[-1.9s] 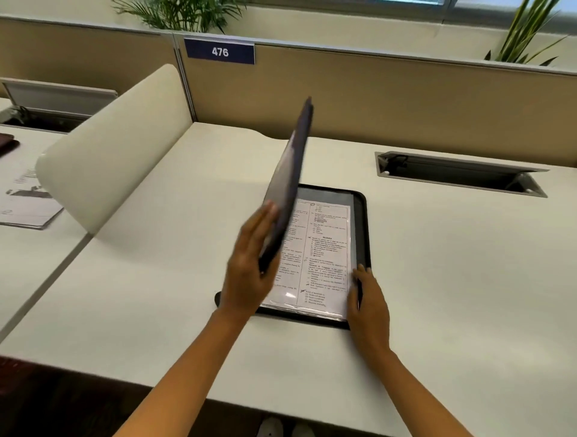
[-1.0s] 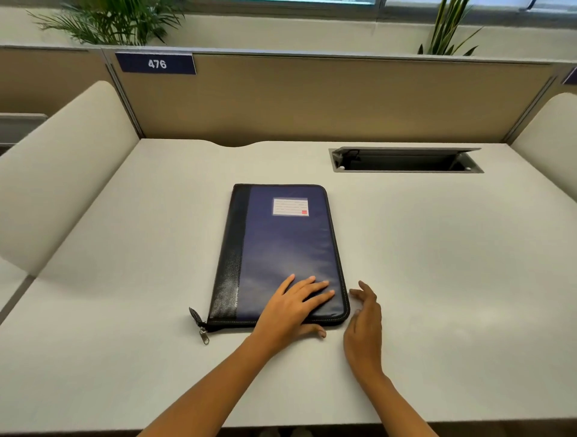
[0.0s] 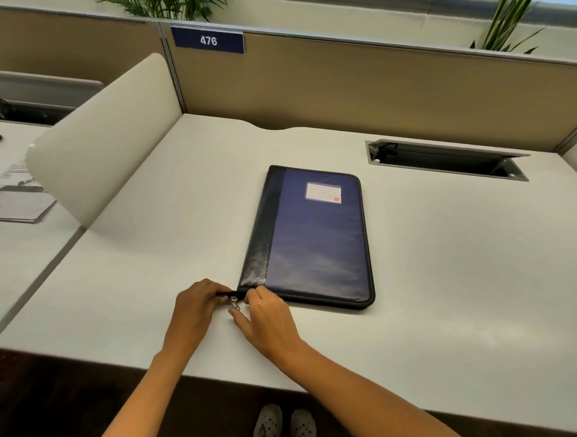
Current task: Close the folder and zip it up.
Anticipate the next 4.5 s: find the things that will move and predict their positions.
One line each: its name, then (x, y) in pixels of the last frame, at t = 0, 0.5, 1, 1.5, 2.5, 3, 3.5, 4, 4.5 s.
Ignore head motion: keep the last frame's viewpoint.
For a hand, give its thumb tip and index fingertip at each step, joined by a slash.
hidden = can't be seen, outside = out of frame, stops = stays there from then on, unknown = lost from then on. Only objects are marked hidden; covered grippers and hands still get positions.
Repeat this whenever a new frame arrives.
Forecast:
left hand: (220, 299)/(230, 294) (219, 302)/(231, 294) (216, 298)/(230, 293) (216, 297)/(230, 291) (215, 298)/(227, 293) (264, 300)/(269, 278) (349, 309)/(355, 281) (348, 302)/(357, 281) (363, 304)/(364, 284)
right hand: (232, 312)/(248, 308) (235, 319)/(240, 312) (244, 319)/(242, 314) (274, 318)/(267, 316) (368, 327)/(369, 325) (371, 315)/(370, 320) (372, 318)/(372, 321) (380, 297)/(380, 300) (378, 291)/(377, 287)

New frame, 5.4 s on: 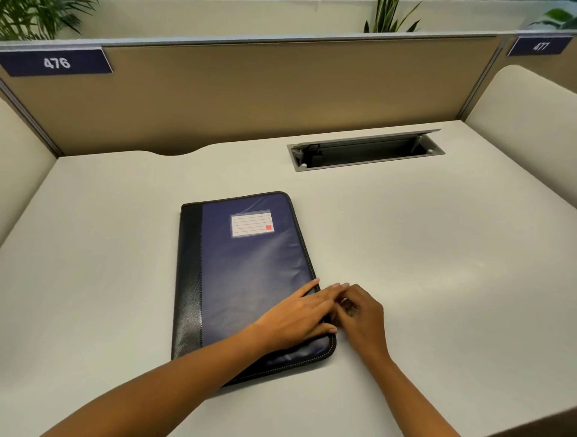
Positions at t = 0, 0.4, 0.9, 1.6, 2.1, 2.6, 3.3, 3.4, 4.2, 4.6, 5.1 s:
blue and black zip folder: (248, 284) (247, 282) (248, 281) (247, 287) (250, 285) (250, 277) (248, 276) (247, 277) (245, 274) stops
left hand: (340, 325)/(337, 302) (338, 323)/(327, 310) (335, 320)/(330, 315) (306, 252)/(308, 258) (304, 254)/(311, 258) (272, 193)/(279, 193) (266, 191)/(268, 190) (262, 191)/(265, 191) (258, 187)/(261, 192) (250, 184)/(251, 189) (267, 185)/(269, 188)
right hand: (333, 304)/(333, 304) (318, 267)/(320, 268) (304, 232)/(306, 231) (298, 218)/(300, 218) (285, 192)/(284, 190) (278, 188)/(274, 188) (277, 188)/(280, 192) stops

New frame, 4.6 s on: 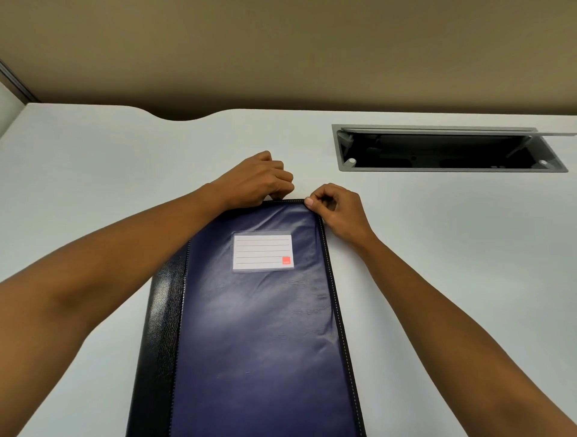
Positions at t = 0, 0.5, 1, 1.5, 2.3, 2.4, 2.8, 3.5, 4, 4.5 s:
blue and black zip folder: (247, 320) (244, 318) (244, 316) (246, 313) (248, 311) (249, 310) (250, 315) (253, 319) (254, 316) (254, 332)
left hand: (271, 185)/(272, 195) (295, 189)/(297, 195) (280, 183)/(283, 193) (299, 189)/(302, 194) (290, 184)/(292, 185) (290, 186)/(295, 186) (205, 198)/(186, 187) (186, 218)/(171, 223) (184, 219)/(174, 225) (180, 229)/(163, 221)
right hand: (306, 200)/(310, 203) (307, 200)/(311, 204) (307, 199)/(312, 204) (307, 199)/(312, 202) (299, 187)/(303, 195) (289, 188)/(298, 196) (302, 192)/(307, 195) (288, 183)/(292, 180) (174, 195)/(175, 191) (242, 237)/(233, 216)

